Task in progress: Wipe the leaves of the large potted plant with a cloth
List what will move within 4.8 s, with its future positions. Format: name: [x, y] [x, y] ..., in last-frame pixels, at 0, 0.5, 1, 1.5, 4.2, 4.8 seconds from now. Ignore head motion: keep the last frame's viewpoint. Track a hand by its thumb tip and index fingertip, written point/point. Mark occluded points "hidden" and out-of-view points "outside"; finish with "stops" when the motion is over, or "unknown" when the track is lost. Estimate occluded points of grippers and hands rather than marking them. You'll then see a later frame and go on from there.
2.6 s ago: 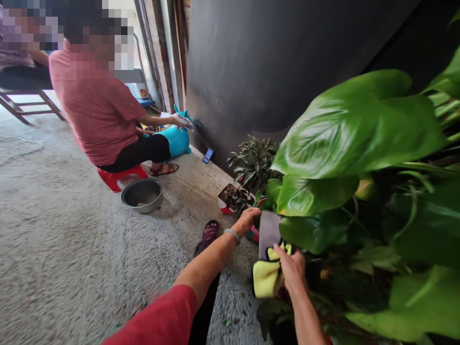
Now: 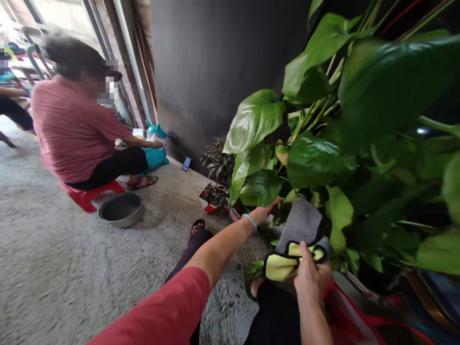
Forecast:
grey and yellow cloth: [297, 244] [268, 262] [258, 291] [283, 221] [265, 322] [305, 304]
right hand: [302, 240]/[304, 247] [275, 246]/[277, 251] [262, 276]/[267, 287] [284, 230]/[289, 228] [273, 305]/[276, 307] [309, 296]/[309, 288]

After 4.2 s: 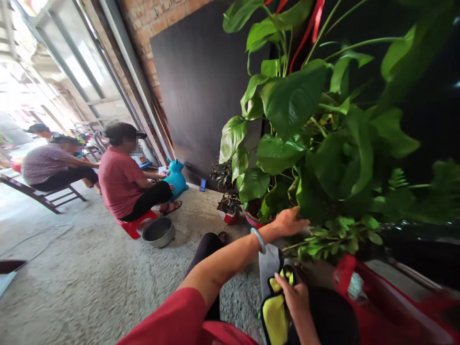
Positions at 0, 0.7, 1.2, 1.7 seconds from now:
grey and yellow cloth: [275, 287] [290, 254] [293, 212] [283, 214]
right hand: [279, 272]/[284, 276] [287, 243]/[296, 245] [292, 206]/[300, 207] [286, 211]/[295, 211]

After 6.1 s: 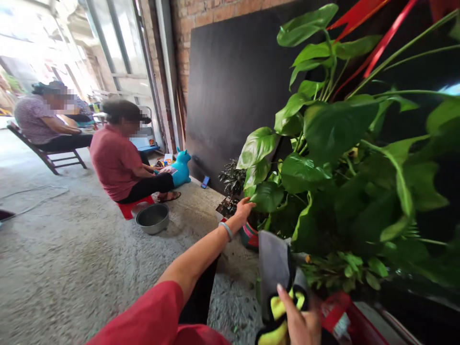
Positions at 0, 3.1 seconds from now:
grey and yellow cloth: [278, 286] [263, 273]
right hand: [282, 274]/[290, 275] [264, 251]/[268, 253]

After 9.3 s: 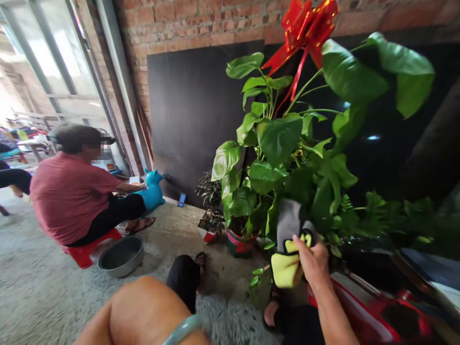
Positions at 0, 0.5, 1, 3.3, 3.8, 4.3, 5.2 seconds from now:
grey and yellow cloth: [290, 241] [293, 242] [288, 221] [288, 216] [284, 185] [285, 212] [273, 244]
right hand: [299, 236]/[304, 236] [295, 233]/[302, 232] [292, 211]/[297, 205] [286, 236]/[283, 237] unknown

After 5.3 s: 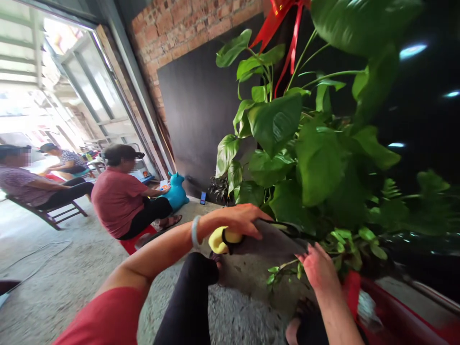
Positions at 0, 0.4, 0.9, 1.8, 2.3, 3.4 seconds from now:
grey and yellow cloth: [257, 241] [236, 200] [230, 192] [225, 234] [235, 204] [238, 245]
left hand: [262, 235]/[274, 220] [237, 194]/[240, 181] [230, 192]/[234, 179] [221, 232]/[236, 219] [237, 196]/[246, 185] [240, 243]/[251, 231]

